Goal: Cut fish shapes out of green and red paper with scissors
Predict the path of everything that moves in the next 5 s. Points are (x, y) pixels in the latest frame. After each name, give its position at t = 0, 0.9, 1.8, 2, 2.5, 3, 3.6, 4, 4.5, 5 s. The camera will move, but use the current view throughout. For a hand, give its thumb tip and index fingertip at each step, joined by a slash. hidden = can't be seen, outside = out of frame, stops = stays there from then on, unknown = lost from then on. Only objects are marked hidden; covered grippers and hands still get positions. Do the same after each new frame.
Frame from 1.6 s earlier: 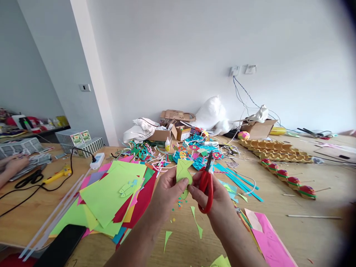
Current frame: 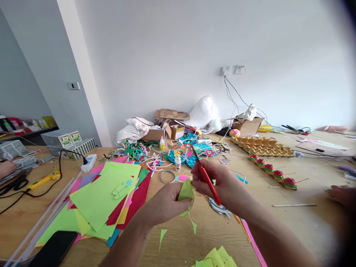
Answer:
red-handled scissors: (205, 176) (202, 176) (194, 200) (191, 212) (191, 211) stops
green paper fish: (186, 196) (170, 177) (162, 172) (161, 172) (162, 173) (164, 173) stops
left hand: (190, 200)/(185, 203) (184, 179)/(186, 186) (174, 175)/(172, 188) (174, 173)/(173, 188) (176, 174)/(179, 185) (179, 174)/(180, 183) (180, 175)/(180, 184) stops
right hand: (193, 182)/(195, 179) (183, 177)/(189, 175) (182, 192)/(185, 206) (179, 201)/(183, 219) (178, 199)/(181, 218) (180, 199)/(178, 217) (181, 199)/(178, 216) stops

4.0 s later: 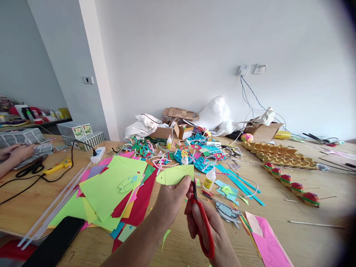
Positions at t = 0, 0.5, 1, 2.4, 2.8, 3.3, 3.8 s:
red-handled scissors: (201, 212) (202, 213) (202, 214) (207, 221) (207, 221) stops
left hand: (191, 177)/(191, 188) (191, 176)/(192, 188) (191, 177)/(192, 189) (192, 180)/(194, 188) (191, 181)/(193, 190) (191, 185)/(194, 197) (189, 181)/(192, 192)
right hand: (191, 202)/(185, 219) (191, 202)/(185, 220) (192, 203)/(185, 221) (192, 206)/(192, 225) (192, 209)/(193, 228) (193, 211)/(194, 230) (192, 214)/(197, 232)

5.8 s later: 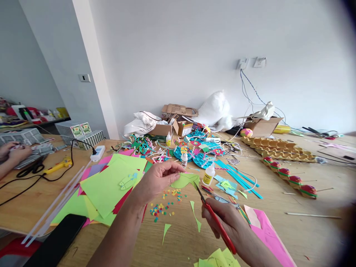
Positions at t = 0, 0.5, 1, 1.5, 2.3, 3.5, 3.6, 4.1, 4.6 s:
red-handled scissors: (213, 217) (216, 212) (232, 189) (229, 181) (212, 187) (207, 213) (208, 211) (205, 207) (203, 205)
green paper fish: (184, 180) (186, 179) (190, 177) (192, 180) (176, 189) (184, 190) stops
left hand: (181, 176)/(186, 173) (182, 175)/(186, 169) (185, 173)/(187, 166) (187, 176)/(189, 171) (184, 176)/(181, 181) (189, 177)/(186, 183) (189, 177)/(186, 183) (189, 177)/(186, 184) (187, 175)/(182, 183)
right hand: (200, 206)/(209, 225) (201, 202)/(201, 219) (210, 185)/(212, 188) (207, 180)/(210, 178) (198, 182)/(199, 189) (192, 201)/(197, 217) (192, 200)/(193, 214) (189, 195)/(193, 214) (189, 192)/(191, 212)

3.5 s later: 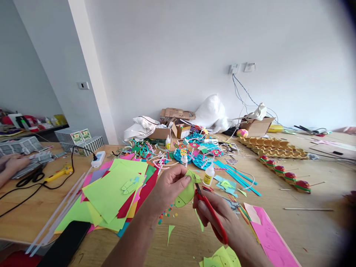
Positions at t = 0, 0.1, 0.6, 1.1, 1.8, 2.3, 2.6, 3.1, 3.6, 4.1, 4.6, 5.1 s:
red-handled scissors: (209, 210) (210, 208) (207, 205) (205, 203) (204, 205) (204, 205) (204, 205) (203, 206) (203, 206) (203, 207) (202, 208) (204, 211)
green paper fish: (186, 190) (186, 190) (188, 192) (186, 191) (186, 193) (185, 193) (185, 193) (183, 194) (182, 196) (179, 198) (175, 199) (173, 203)
left hand: (190, 177)/(188, 183) (191, 177)/(188, 183) (191, 178)/(188, 184) (188, 175)/(184, 183) (189, 176)/(185, 184) (188, 176)/(184, 184) (187, 176)/(181, 184) (186, 176)/(179, 184) (187, 177)/(178, 185) (186, 179)/(175, 185) (185, 181)/(173, 186) (184, 186)/(174, 191)
right hand: (195, 199)/(200, 215) (195, 199)/(196, 213) (191, 194)/(196, 212) (192, 192)/(194, 211) (192, 194)/(192, 212) (190, 193)/(191, 211) (190, 193)/(190, 212) (190, 194)/(189, 213) (189, 194)/(192, 212) (187, 195)/(193, 212) (186, 198)/(192, 215) (188, 204)/(197, 218)

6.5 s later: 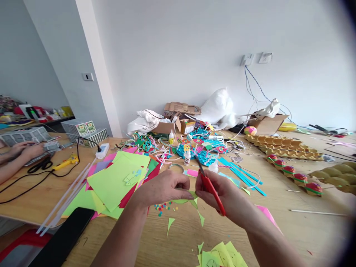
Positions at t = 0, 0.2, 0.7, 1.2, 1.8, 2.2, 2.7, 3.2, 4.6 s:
red-handled scissors: (210, 187) (233, 172) (214, 178) (214, 177) (203, 204) (203, 205) (203, 204) (204, 205) (206, 208)
green paper fish: (182, 198) (195, 166) (181, 158) (187, 160) (178, 154) (179, 154) (179, 155) (180, 156) (183, 156)
left hand: (194, 194)/(184, 192) (170, 153)/(173, 154) (188, 166)/(184, 174) (191, 169)/(188, 176) (184, 166)/(186, 172) stops
right hand: (196, 191)/(202, 192) (209, 172)/(215, 173) (195, 174)/(198, 175) (193, 175)/(198, 175) (191, 195)/(194, 210) (189, 195)/(193, 210) (187, 193)/(192, 209) (188, 196)/(194, 211) (192, 200)/(198, 213)

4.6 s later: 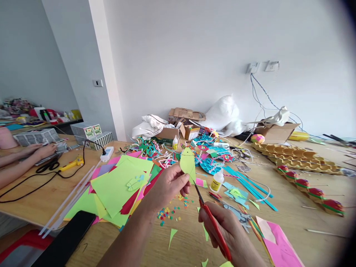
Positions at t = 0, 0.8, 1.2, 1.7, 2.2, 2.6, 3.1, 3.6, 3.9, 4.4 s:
green paper fish: (188, 164) (191, 167) (191, 167) (192, 168) (193, 168) (193, 169) (194, 171) (194, 171) (195, 172) (191, 173)
left hand: (190, 175)/(191, 182) (191, 179)/(193, 186) (191, 179)/(192, 186) (192, 182)/(194, 188) (193, 182)/(194, 188) (193, 182)/(194, 188) (195, 184)/(195, 190) (194, 181)/(194, 188) (195, 182)/(195, 189) (193, 178)/(194, 183)

